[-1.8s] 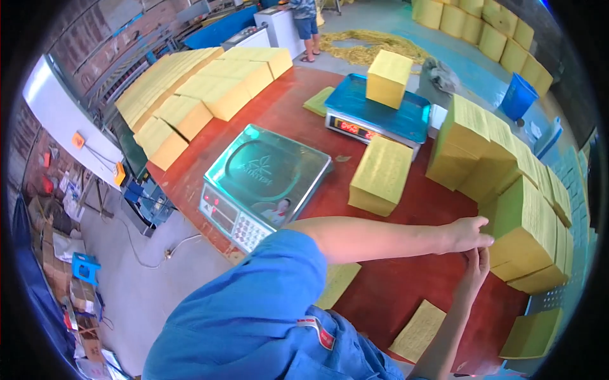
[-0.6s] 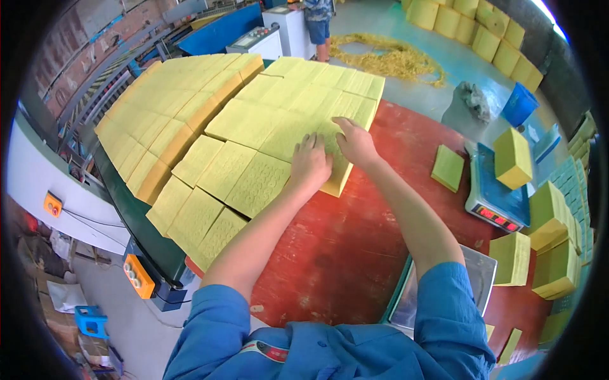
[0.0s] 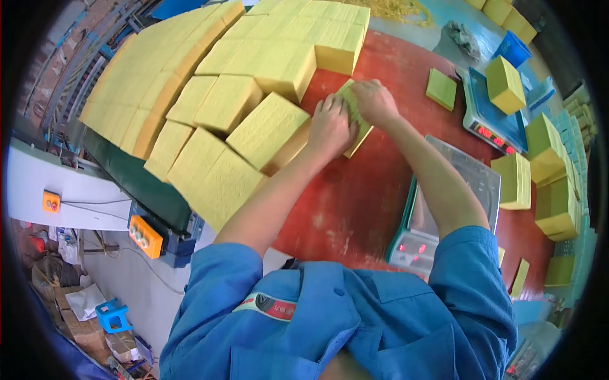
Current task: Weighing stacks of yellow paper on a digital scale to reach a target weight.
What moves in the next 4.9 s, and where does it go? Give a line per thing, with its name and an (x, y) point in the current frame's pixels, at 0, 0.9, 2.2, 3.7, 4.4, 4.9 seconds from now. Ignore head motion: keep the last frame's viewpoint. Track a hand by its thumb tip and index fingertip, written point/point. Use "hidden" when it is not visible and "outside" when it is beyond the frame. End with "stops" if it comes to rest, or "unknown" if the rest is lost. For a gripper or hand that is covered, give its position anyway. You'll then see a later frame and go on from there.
yellow paper stack: (350, 119) (339, 188) (449, 251) (480, 214) (481, 237) (481, 237)
yellow paper stack: (338, 47) (338, 47) (338, 47) (338, 47) (349, 58) (375, 100)
left hand: (353, 121)/(344, 102) (314, 152)/(297, 117) (418, 244)/(424, 224) (455, 215)/(467, 203) (344, 51)/(334, 47) (371, 100)/(352, 89)
right hand: (359, 99)/(355, 93) (327, 157)/(329, 143) (463, 286)/(482, 270) (472, 162)/(473, 137) (343, 33)/(340, 27) (377, 76)/(369, 70)

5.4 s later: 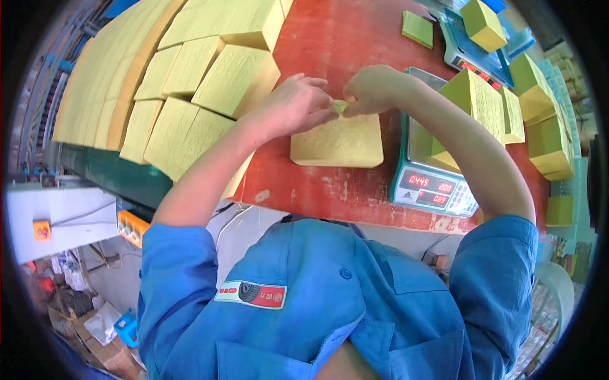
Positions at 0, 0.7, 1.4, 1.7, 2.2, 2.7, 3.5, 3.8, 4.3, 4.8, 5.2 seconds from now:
yellow paper stack: (468, 116) (468, 116) (468, 116) (468, 116) (468, 116) (468, 116) (468, 126) (465, 123) (474, 132) stops
yellow paper stack: (337, 135) (319, 207) (326, 203) (504, 127) (494, 98) (491, 101) (490, 71) (487, 70) (483, 96) stops
left hand: (330, 116)/(326, 107) (285, 224)/(303, 207) (288, 220)/(306, 197) (490, 117)/(488, 87) (516, 72)/(490, 64) (513, 74)/(484, 68) (471, 60)/(470, 65) (466, 62)/(467, 66) (433, 174)/(433, 150) (399, 209)/(409, 201) (401, 202)/(410, 196)
right hand: (350, 115)/(350, 99) (319, 197)/(333, 174) (379, 206)/(367, 184) (526, 152)/(510, 132) (511, 108)/(498, 100) (509, 116)/(496, 106) (506, 96)/(486, 87) (506, 104)/(485, 88) (508, 186)/(493, 160) (499, 232)/(488, 204) (497, 223)/(485, 196)

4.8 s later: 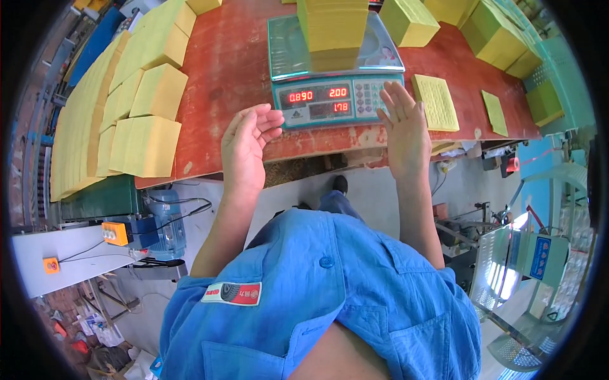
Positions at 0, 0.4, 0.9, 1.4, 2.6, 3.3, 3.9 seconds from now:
yellow paper stack: (335, 31) (335, 31) (335, 31) (335, 31) (390, 61) (466, 75) (473, 59)
yellow paper stack: (333, 6) (333, 6) (333, 6) (333, 6) (377, 2) (468, 35) (475, 28)
left hand: (249, 113)/(267, 107) (254, 109)/(269, 104) (283, 74)/(297, 72) (274, 4)/(283, 5) outside (471, 22)/(462, 26) (469, 21)/(458, 30)
right hand: (423, 102)/(395, 84) (415, 94)/(388, 79) (408, 93)/(383, 82) (392, 40)/(379, 35) (404, 59)/(390, 63) (476, 66)/(471, 60) (478, 71)/(477, 69)

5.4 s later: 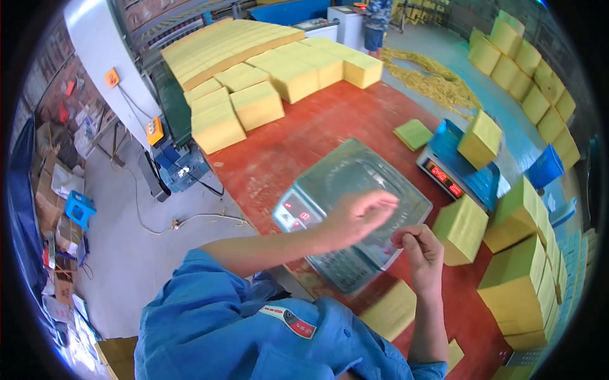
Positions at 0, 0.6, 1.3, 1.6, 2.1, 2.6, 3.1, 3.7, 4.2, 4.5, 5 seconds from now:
yellow paper stack: (363, 69) (363, 69) (367, 75) (363, 85) (320, 119) (252, 160) (247, 175) (300, 178) (379, 180) (369, 172) (362, 190)
left hand: (389, 214)/(395, 200) (272, 116)/(279, 103) (325, 86)/(332, 70) (326, 87)/(333, 70) (301, 111)/(303, 111) (245, 160)/(250, 151) (233, 178)/(244, 163) (261, 170)/(283, 169) (352, 184)/(370, 195) (337, 199)/(347, 183) (339, 185)/(354, 176)
right hand: (407, 237)/(400, 236) (275, 107)/(271, 111) (370, 58)/(378, 57) (359, 71)/(371, 70) (322, 105)/(337, 103) (253, 178)/(264, 169) (253, 227)/(247, 220) (301, 214)/(318, 203) (388, 164)/(399, 155) (371, 167)/(382, 154) (379, 148)/(386, 140)

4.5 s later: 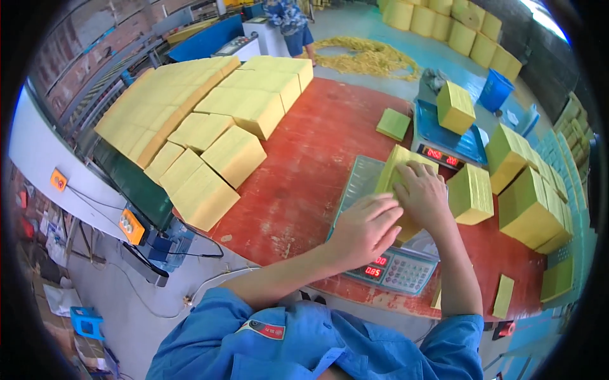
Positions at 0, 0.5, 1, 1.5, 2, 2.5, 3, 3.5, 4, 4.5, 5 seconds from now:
yellow paper stack: (404, 190) (397, 206) (392, 204) (392, 204) (392, 204) (392, 204) (392, 204) (392, 204) (392, 204) (392, 204) (400, 206)
yellow paper stack: (205, 197) (205, 197) (205, 197) (211, 201) (247, 243) (248, 250) (239, 259) (424, 154) (421, 156) (421, 158) (424, 151)
left hand: (395, 229)/(397, 211) (380, 213)/(390, 199) (232, 201)/(219, 179) (202, 213)/(191, 196) (241, 230)/(253, 206) (219, 245)/(244, 249) (215, 258)/(232, 249) (403, 116)/(409, 125) (412, 130)/(405, 137) (409, 129)/(404, 139) (388, 141)/(404, 142)
right hand: (400, 183)/(403, 166) (390, 159)/(389, 147) (344, 168)/(345, 147) (238, 192)/(242, 188) (270, 222)/(280, 209) (259, 251)/(275, 241) (278, 273)/(283, 262) (459, 162)/(438, 167) (446, 168)/(431, 171) (446, 175)/(432, 173) (452, 173)/(429, 165)

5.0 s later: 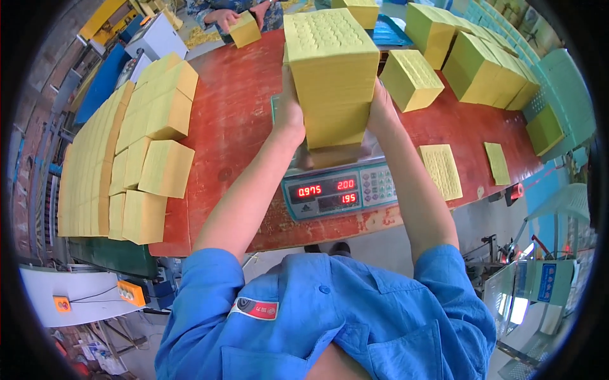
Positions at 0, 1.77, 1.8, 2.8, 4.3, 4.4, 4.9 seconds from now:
yellow paper stack: (336, 122) (333, 115) (333, 115) (358, 169) (457, 108) (470, 102) (456, 95)
yellow paper stack: (330, 55) (324, 69) (324, 69) (362, 90) (457, 65) (471, 66) (456, 54)
left hand: (286, 66)/(307, 59) (246, 166)/(275, 159) (244, 154)/(271, 147) (293, 91)/(316, 88) (460, 69)/(443, 68) (464, 71)/(444, 57) (458, 80)/(463, 56)
right hand: (373, 63)/(347, 67) (413, 164)/(386, 159) (410, 158)/(385, 152) (402, 164)/(391, 150) (466, 110)/(459, 109) (467, 120)/(465, 118) (448, 107)/(444, 108)

